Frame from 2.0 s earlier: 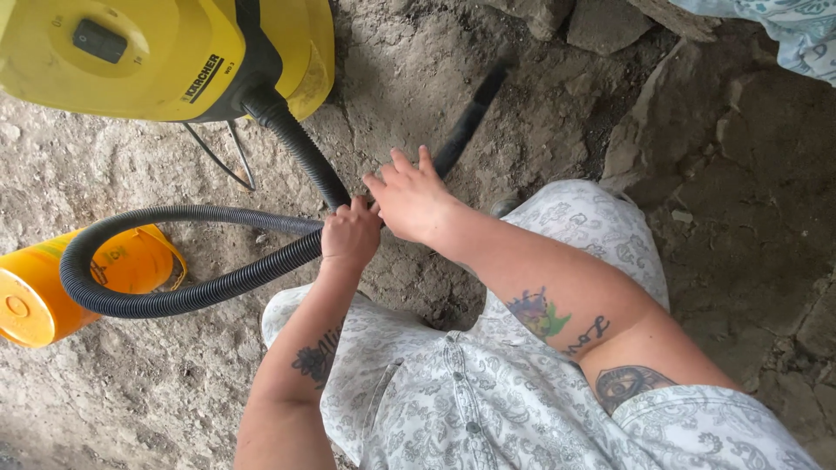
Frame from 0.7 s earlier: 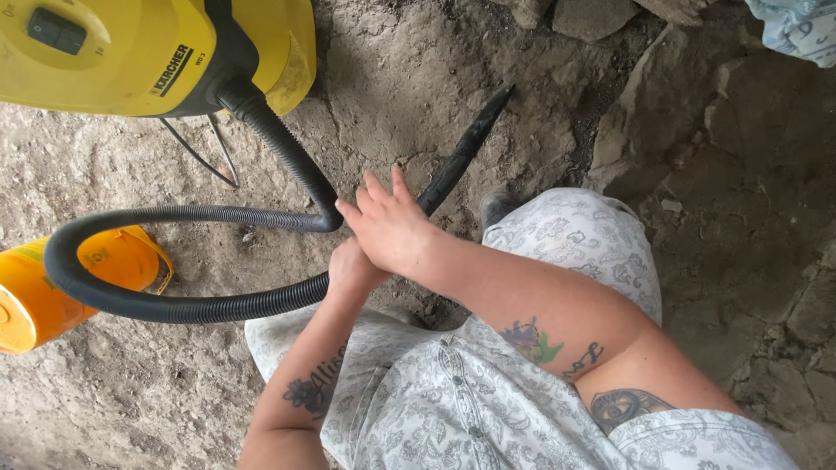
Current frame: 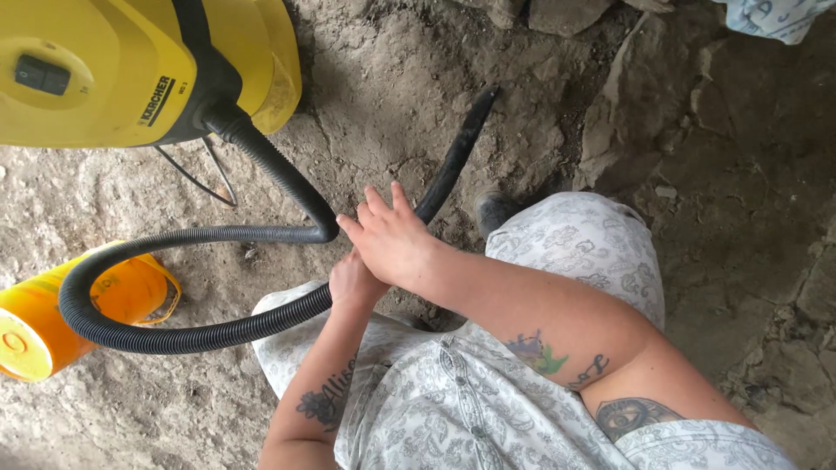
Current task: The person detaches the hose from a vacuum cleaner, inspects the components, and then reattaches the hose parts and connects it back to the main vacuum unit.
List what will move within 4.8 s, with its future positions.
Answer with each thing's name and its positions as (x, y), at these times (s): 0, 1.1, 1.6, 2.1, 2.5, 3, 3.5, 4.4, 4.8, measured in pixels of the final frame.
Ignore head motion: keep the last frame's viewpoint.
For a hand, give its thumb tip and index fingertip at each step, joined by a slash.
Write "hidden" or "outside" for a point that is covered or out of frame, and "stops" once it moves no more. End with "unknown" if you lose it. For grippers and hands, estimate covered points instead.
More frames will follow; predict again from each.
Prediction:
black ribbed vacuum hose with nozzle: (242, 330) (229, 330) (211, 356) (210, 357) (201, 364) (194, 386) (192, 366) (206, 411) (190, 450)
left hand: (395, 266)/(369, 245) (352, 254)/(337, 227) (326, 276)/(330, 256) (327, 267)/(326, 243) (319, 276)/(317, 251) (303, 294)/(297, 271) (305, 277)/(301, 251) (384, 274)/(363, 245) (371, 344)/(348, 298)
right hand: (365, 248)/(344, 211) (366, 251)/(336, 218) (365, 261)/(339, 220) (363, 260)/(338, 221) (360, 259)/(337, 220) (358, 265)/(335, 227) (355, 269)/(332, 233) (351, 216)/(377, 172) (356, 268)/(376, 230)

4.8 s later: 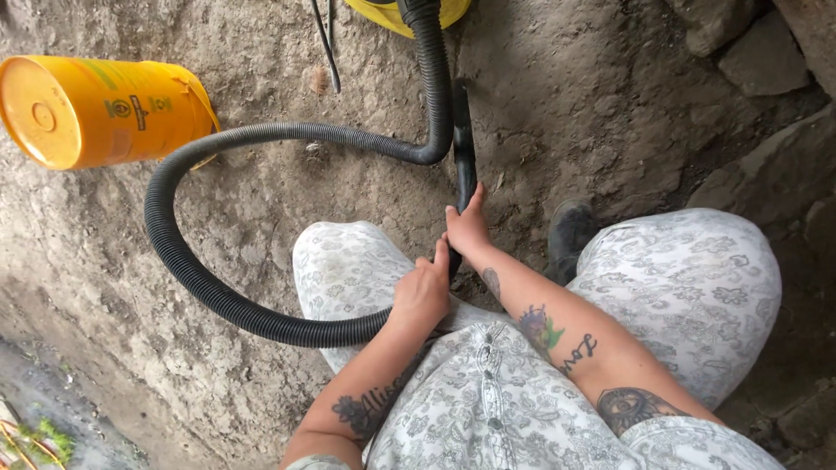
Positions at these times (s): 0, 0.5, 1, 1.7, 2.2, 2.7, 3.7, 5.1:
black ribbed vacuum hose with nozzle: (229, 305) (215, 280) (279, 214) (296, 219) (282, 223) (276, 225) (253, 218) (270, 244)
left hand: (439, 286)/(437, 233) (403, 271)/(418, 217) (466, 239)/(474, 228) (482, 281)/(489, 272) (469, 278)/(474, 257) (467, 290)/(482, 282) (472, 270)/(480, 253) (478, 267)/(475, 244)
right hand: (450, 208)/(483, 182) (478, 159)/(468, 160) (518, 82)/(563, 23) (471, 169)/(485, 134) (473, 147)/(491, 113) (449, 192)/(454, 158) (441, 169)/(443, 133) (450, 181)/(445, 134)

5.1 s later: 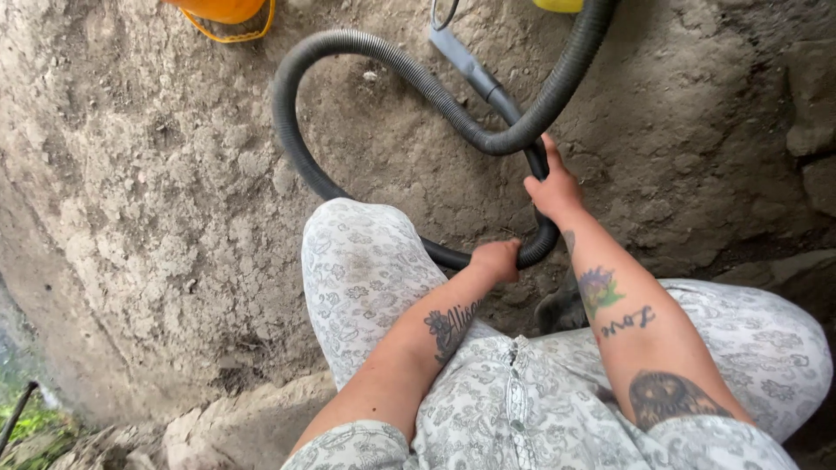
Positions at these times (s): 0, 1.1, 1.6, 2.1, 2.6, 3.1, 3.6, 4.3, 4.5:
black ribbed vacuum hose with nozzle: (307, 167) (326, 148) (357, 128) (402, 124) (488, 137) (612, 191) (661, 226) (761, 283) (701, 247)
left hand: (513, 276)/(516, 252) (547, 301)/(553, 277) (564, 309)/(579, 282) (663, 282)/(667, 224) (591, 298)/(629, 254) (579, 273)/(601, 256) (614, 261)/(624, 242) (745, 308)/(759, 292) (659, 292)/(679, 270)
right hand: (530, 180)/(548, 130) (631, 209)/(672, 154) (711, 251)/(781, 223) (662, 221)/(717, 205) (712, 298)/(729, 254) (757, 352)/(792, 295) (756, 361)/(819, 297) (772, 360)/outside (763, 358)/(832, 287)

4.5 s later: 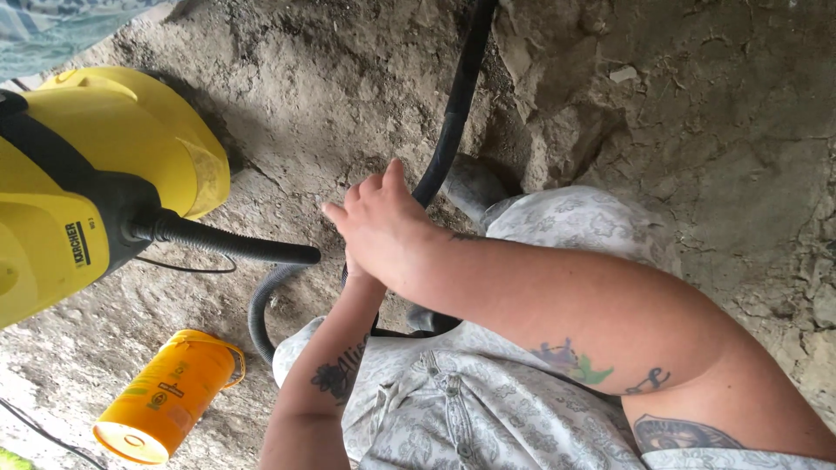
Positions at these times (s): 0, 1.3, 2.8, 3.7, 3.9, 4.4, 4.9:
black ribbed vacuum hose with nozzle: (257, 311) (219, 353) (216, 373) (200, 393) (205, 408) outside outside
left hand: (404, 229)/(392, 200) (390, 304)/(375, 259) (357, 270)/(332, 228) (379, 300)/(350, 261) (362, 291)/(324, 260) (307, 376)/(267, 325) outside
right hand: (385, 260)/(326, 194) (375, 277)/(339, 236) (347, 269)/(313, 231) (342, 205)/(336, 149) (305, 214)/(286, 161) (232, 325)/(245, 249) (180, 409)/outside

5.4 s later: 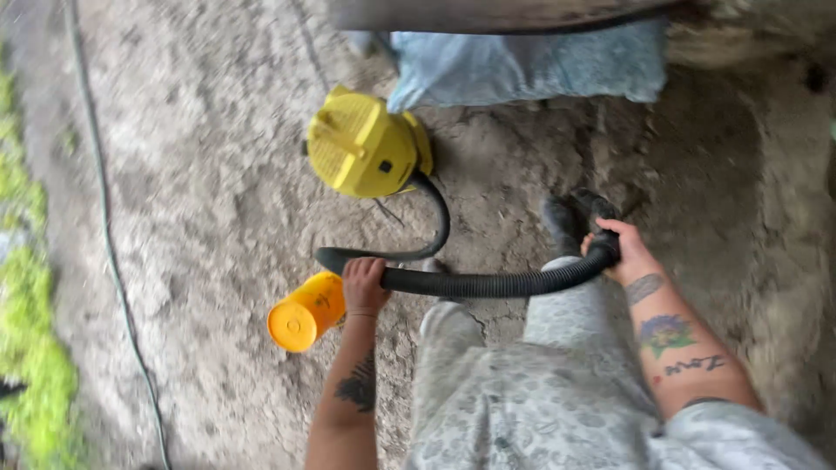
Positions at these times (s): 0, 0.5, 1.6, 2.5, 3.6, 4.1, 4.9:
black ribbed vacuum hose with nozzle: (425, 283) (434, 301) (420, 304) (445, 277) (438, 276) (431, 276) (420, 278)
left hand: (385, 270)/(382, 254) (378, 246)/(382, 241) (401, 262)/(416, 264) (501, 240)/(505, 232) (488, 241)/(494, 230) (471, 238)/(476, 228) (465, 236)/(476, 226)
right hand: (595, 218)/(589, 232) (598, 321)/(578, 328) (528, 299)/(552, 288) (518, 235)/(528, 217) (519, 218)/(528, 203) (522, 219)/(527, 202) (507, 228)/(511, 211)

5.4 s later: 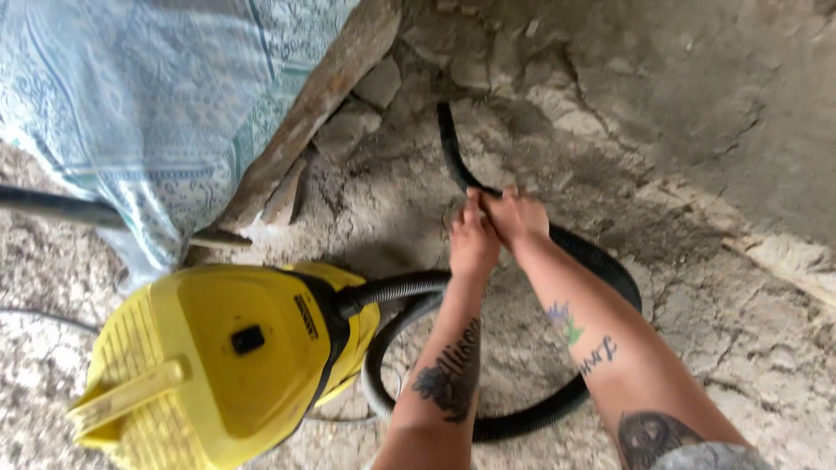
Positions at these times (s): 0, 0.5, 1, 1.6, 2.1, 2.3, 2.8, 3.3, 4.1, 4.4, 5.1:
black ribbed vacuum hose with nozzle: (522, 420) (544, 416) (535, 425) (536, 422) (538, 434) (539, 436) (541, 439) (546, 422) (536, 416) (539, 421) (546, 432)
left hand: (485, 222)/(467, 200) (496, 203)/(477, 184) (518, 213)/(499, 195) (526, 219)/(503, 198) (534, 247)/(516, 216) (532, 254)/(519, 225) (535, 266)/(535, 250) (557, 262)/(552, 237) (549, 244)/(529, 209) (556, 248)/(542, 213) (556, 254)/(554, 237)
right hand: (493, 215)/(471, 191) (509, 209)/(483, 184) (532, 208)/(503, 185) (533, 219)/(510, 195) (537, 246)/(525, 215) (541, 253)/(529, 219) (556, 272)/(534, 239) (567, 259)/(548, 230) (556, 233)/(530, 206) (565, 242)/(541, 210) (577, 275)/(567, 239)

